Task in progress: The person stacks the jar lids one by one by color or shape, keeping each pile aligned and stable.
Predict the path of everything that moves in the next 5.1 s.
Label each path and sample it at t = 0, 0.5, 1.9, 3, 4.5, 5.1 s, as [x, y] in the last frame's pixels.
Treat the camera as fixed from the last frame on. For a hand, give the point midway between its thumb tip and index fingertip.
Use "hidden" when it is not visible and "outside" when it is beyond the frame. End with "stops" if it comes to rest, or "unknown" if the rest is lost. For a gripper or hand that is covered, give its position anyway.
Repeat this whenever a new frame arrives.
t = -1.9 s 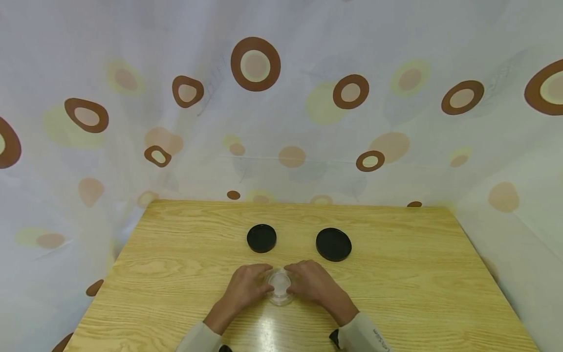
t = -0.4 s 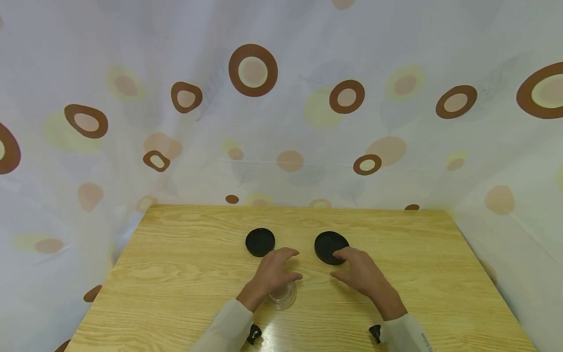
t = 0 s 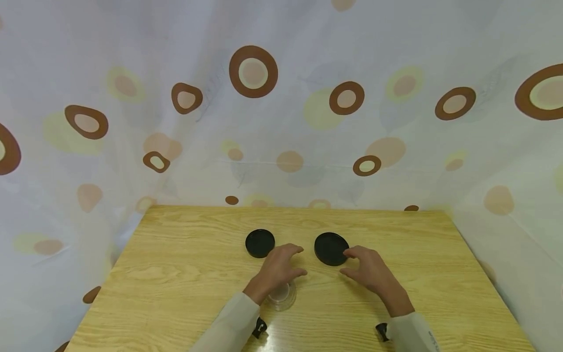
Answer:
large black jar lid: [331, 248] [331, 248] [331, 248] [331, 249] [328, 259] [325, 269]
left hand: [311, 257] [315, 253] [323, 246] [325, 249] [319, 258] [315, 268]
right hand: [346, 258] [352, 253] [351, 248] [346, 249] [343, 259] [340, 269]

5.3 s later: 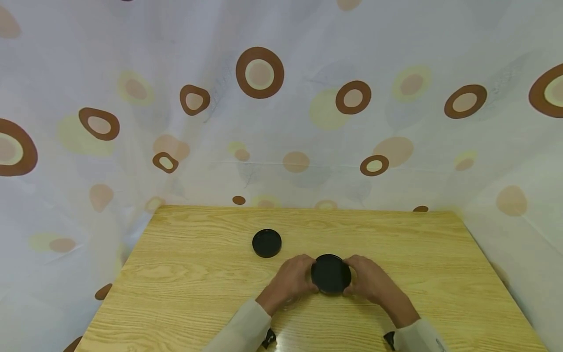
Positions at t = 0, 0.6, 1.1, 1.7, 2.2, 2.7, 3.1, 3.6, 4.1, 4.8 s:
large black jar lid: [331, 274] [328, 281] [326, 284] [325, 287] [317, 288] stops
left hand: [322, 273] [320, 280] [318, 282] [316, 284] [316, 283] [310, 275] [300, 268] [289, 261] [278, 256] [269, 250]
right hand: [346, 274] [343, 282] [341, 285] [343, 287] [345, 278] [335, 267] [330, 261] [320, 255] [310, 250] [296, 242]

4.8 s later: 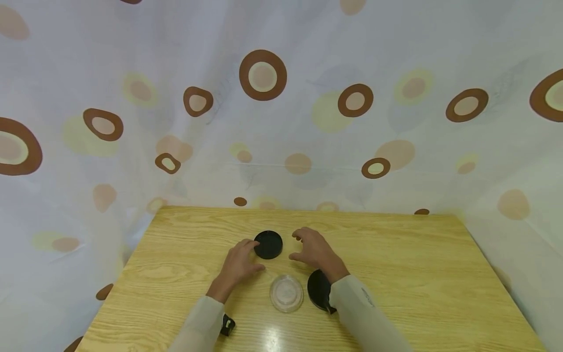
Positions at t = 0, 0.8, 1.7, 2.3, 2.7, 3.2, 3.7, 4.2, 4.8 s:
small black jar lid: [268, 244] [268, 244] [268, 244] [269, 244] [270, 245] [276, 246] [284, 248] [296, 255] [308, 264]
left hand: [270, 252] [265, 244] [268, 245] [269, 245] [271, 245] [276, 246] [283, 249] [294, 255] [305, 264]
right hand: [297, 243] [287, 240] [284, 244] [284, 245] [286, 243] [291, 244] [299, 249] [310, 256] [322, 266]

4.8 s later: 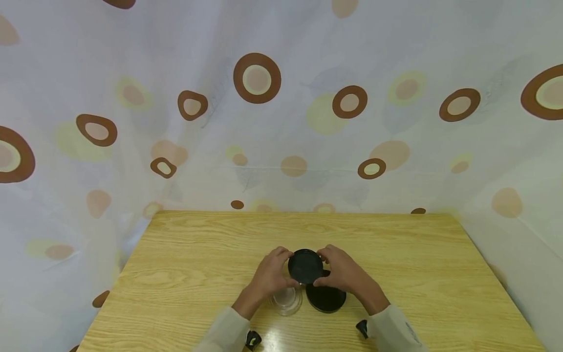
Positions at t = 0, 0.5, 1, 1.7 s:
small black jar lid: [305, 266] [313, 273] [320, 280] [325, 289]
left hand: [303, 265] [310, 271] [318, 277] [322, 285]
right hand: [319, 267] [327, 273] [334, 281] [338, 288]

